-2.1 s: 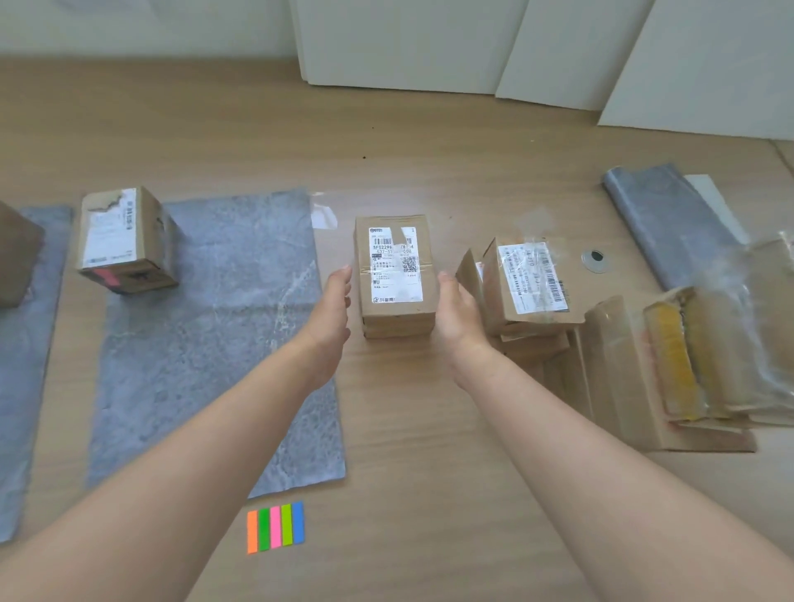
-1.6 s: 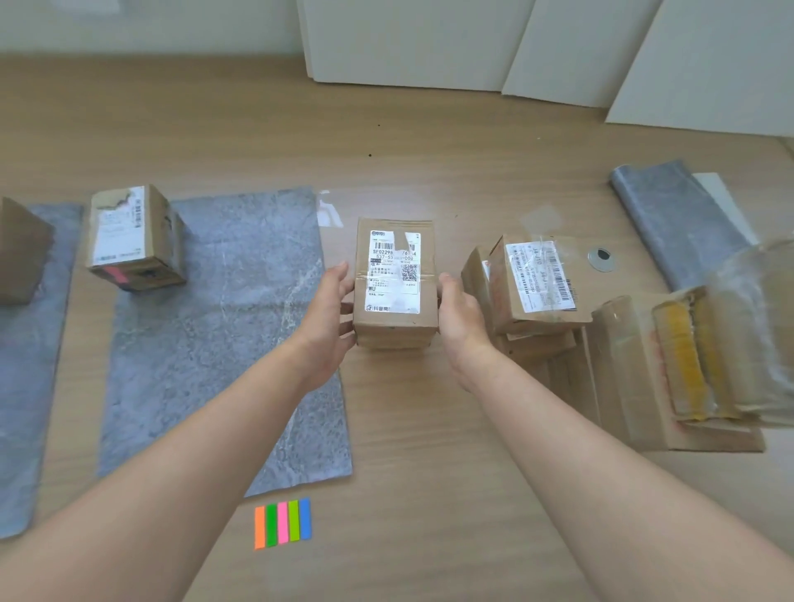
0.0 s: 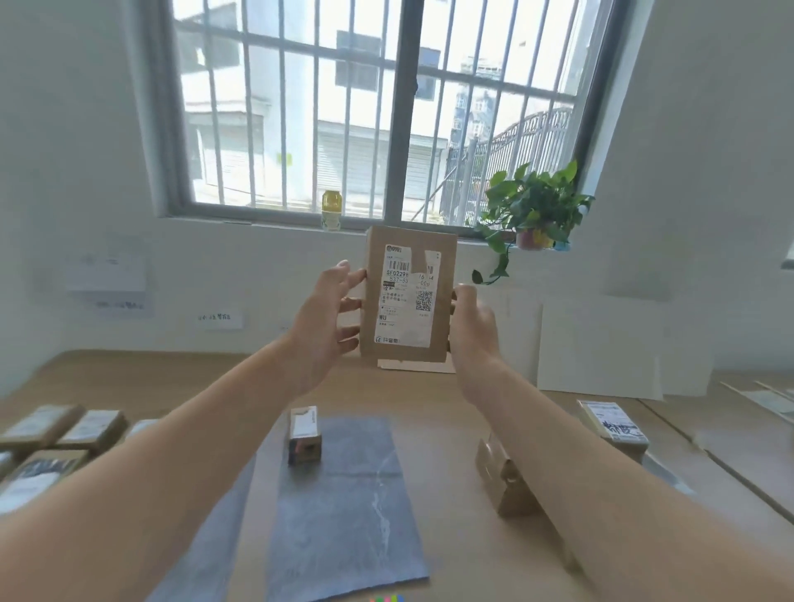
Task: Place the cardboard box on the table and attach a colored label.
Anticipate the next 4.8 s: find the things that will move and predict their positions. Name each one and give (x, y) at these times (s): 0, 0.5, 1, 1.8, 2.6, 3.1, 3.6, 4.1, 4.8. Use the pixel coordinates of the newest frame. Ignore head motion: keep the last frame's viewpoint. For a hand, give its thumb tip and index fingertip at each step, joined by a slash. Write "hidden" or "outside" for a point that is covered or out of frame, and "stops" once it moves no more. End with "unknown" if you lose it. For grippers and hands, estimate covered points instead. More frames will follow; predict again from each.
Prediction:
cardboard box with torn white shipping label: (408, 295) (289, 352) (115, 416) (132, 537) outside outside stops
left hand: (344, 266)/(371, 273) (198, 332)/(241, 330) (12, 396)/(73, 395) (52, 525)/(91, 534) outside outside (167, 590)/outside (308, 586)/(312, 593) (361, 571)/(376, 587)
right hand: (459, 292)/(433, 316) (352, 347)/(327, 359) (168, 408)/(157, 422) (176, 528)/(164, 539) outside outside outside (350, 595)/outside outside

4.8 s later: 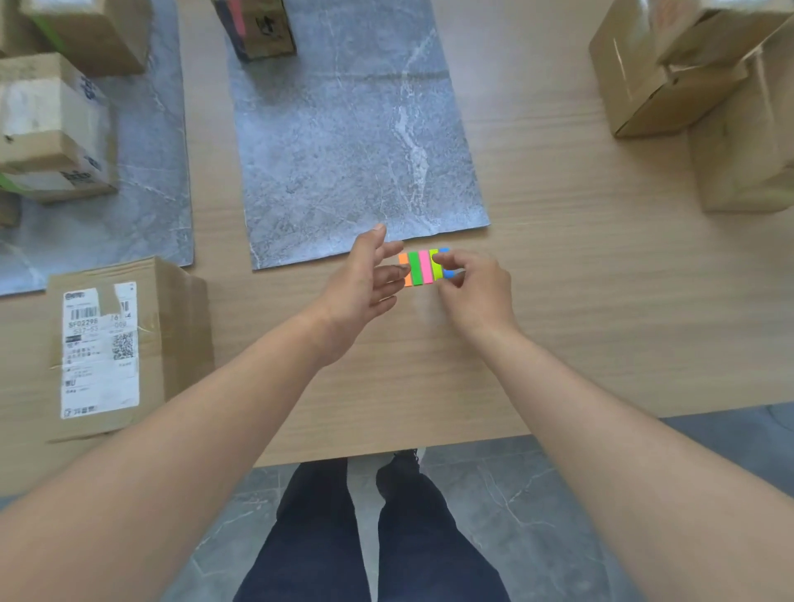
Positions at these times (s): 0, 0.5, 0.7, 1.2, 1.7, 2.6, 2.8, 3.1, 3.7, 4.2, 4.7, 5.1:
pink sticky label: (426, 266) (426, 266) (426, 266) (422, 263) (413, 207) (83, 360) (15, 432) (58, 478) (93, 453) (91, 440) (96, 436) (85, 429)
left hand: (380, 226)/(408, 243) (395, 251)/(407, 238) (392, 270)/(411, 264) (404, 290)/(423, 278) (402, 218)/(401, 228) (47, 351)/(48, 354) outside (47, 463)/(34, 481) (72, 446)/(78, 455) (79, 437)/(68, 442) (54, 437)/(71, 429) (76, 449)/(58, 418)
right hand: (446, 285)/(433, 260) (414, 284)/(422, 268) (420, 270)/(421, 262) (432, 260)/(432, 261) (422, 232)/(425, 222) (186, 354)/(149, 335) (125, 424)/(108, 399) (131, 446)/(89, 408) (162, 437)/(97, 404) (171, 432)/(101, 401) (140, 441)/(94, 406) (128, 423)/(93, 358)

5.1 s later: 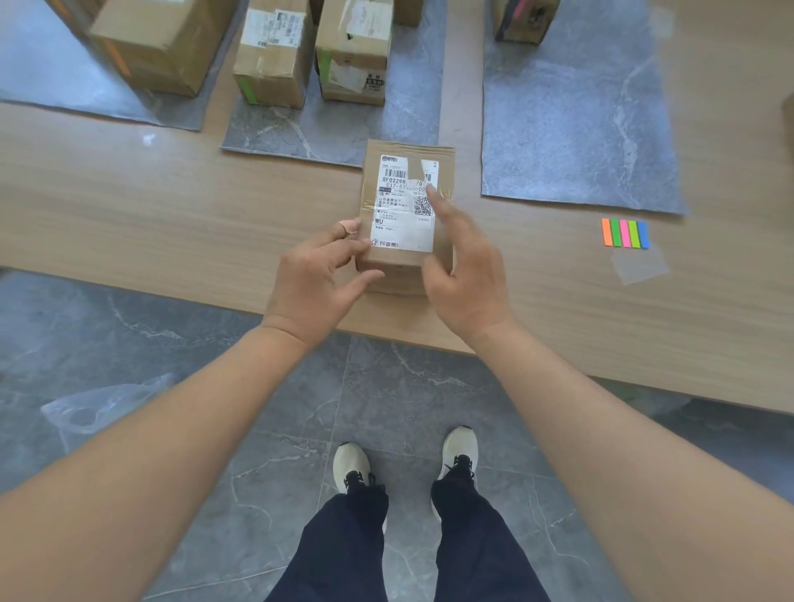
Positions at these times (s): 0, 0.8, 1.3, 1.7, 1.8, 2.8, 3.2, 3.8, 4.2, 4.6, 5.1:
cardboard box with torn white shipping label: (407, 213) (458, 158) (537, 97) (550, 80) (550, 79) (539, 79) stops
pink sticky label: (383, 258) (418, 218) (510, 149) (530, 127) (530, 123) (524, 111) (524, 111) (524, 111) (524, 111) hidden hidden
left hand: (376, 269)/(366, 242) (376, 117)/(421, 153) (493, 69)/(507, 92) (511, 53)/(528, 71) (512, 53)/(530, 69) outside outside unknown
right hand: (435, 256)/(432, 195) (531, 165)/(512, 186) (629, 91)/(583, 113) (631, 70)/(603, 69) (627, 69)/(604, 68) outside outside unknown

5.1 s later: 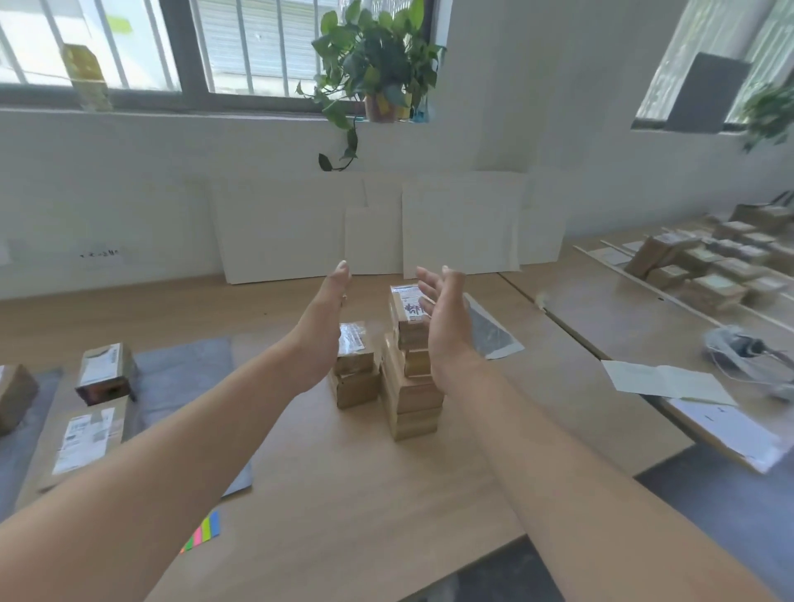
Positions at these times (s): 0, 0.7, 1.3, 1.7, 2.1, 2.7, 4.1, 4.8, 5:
small cardboard box with black handwriting on its label: (409, 314) (409, 314) (417, 311) (423, 263) (406, 189) (286, 149) outside outside outside
left hand: (350, 263)/(355, 269) (397, 267)/(394, 284) (400, 275)/(424, 292) (403, 229)/(420, 253) (379, 152)/(397, 175) (209, 87)/(254, 120) outside outside outside
right hand: (444, 271)/(412, 268) (463, 278)/(447, 281) (444, 281)/(422, 301) (455, 238)/(440, 255) (447, 167)/(419, 193) (355, 125)/(320, 158) outside outside outside

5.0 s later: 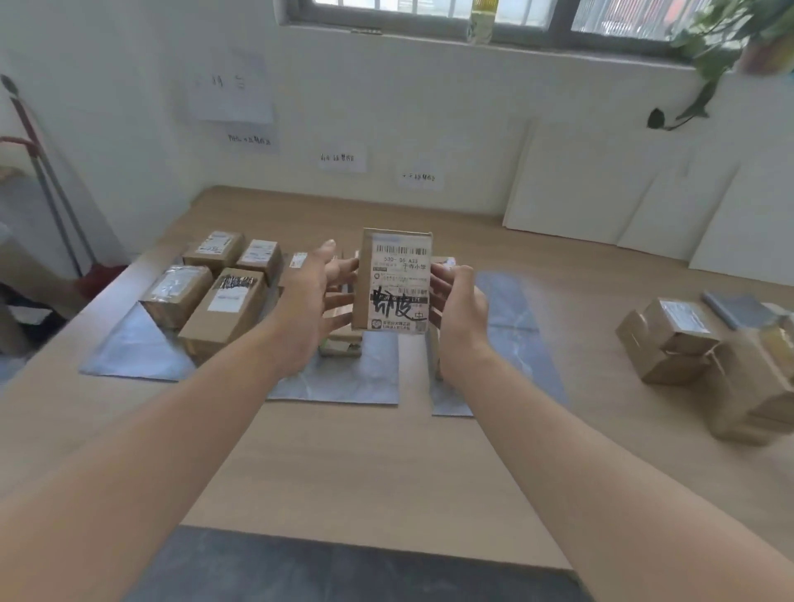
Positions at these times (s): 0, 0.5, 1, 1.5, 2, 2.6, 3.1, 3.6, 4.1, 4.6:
small cardboard box with black handwriting on its label: (393, 282) (401, 375) (388, 434) (389, 443) stops
pink sticky label: (537, 436) (537, 436) (537, 436) (537, 436) (537, 436) (537, 436) (537, 436) (537, 436) (555, 422) (542, 398)
left hand: (329, 244)/(368, 268) (347, 345)/(371, 360) (343, 407)/(368, 425) (345, 413)/(362, 427) (403, 376)/(420, 386) (513, 398)/(529, 416) (525, 400)/(536, 421) (534, 429)/(534, 436) (537, 455)/(538, 444) (537, 396)/(536, 401)
right hand: (452, 276)/(423, 274) (444, 370)/(422, 366) (430, 425)/(410, 417) (427, 432)/(412, 424) (474, 410)/(458, 405) (561, 426)/(550, 421) (537, 443)/(535, 430) (539, 437)/(539, 435) (552, 420)/(553, 424) (549, 412)/(550, 410)

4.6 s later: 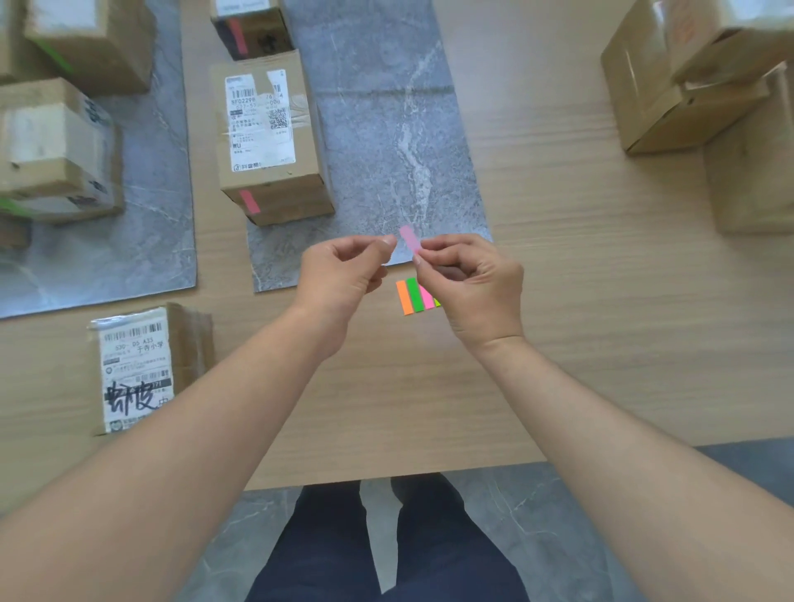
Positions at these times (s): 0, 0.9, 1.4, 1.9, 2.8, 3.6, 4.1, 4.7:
small cardboard box with black handwriting on its label: (146, 366) (146, 366) (146, 366) (146, 366) (146, 366) (136, 382) (128, 318) (265, 52)
pink sticky label: (411, 240) (126, 365) (61, 468) (115, 448) (111, 446) (97, 463) (64, 418) (236, 152)
left hand: (395, 242)/(394, 252) (118, 349)/(120, 360) (63, 457)/(51, 463) (106, 443)/(106, 438) (104, 437)/(86, 421) (13, 410)/(89, 415) outside/(44, 354) (85, 6)/(203, 62)
right hand: (423, 263)/(426, 260) (210, 347)/(203, 305) (128, 456)/(99, 417) (85, 465)/(97, 420) (107, 432)/(115, 416) (143, 373)/(118, 396) (116, 328)/(141, 340) outside/(296, 47)

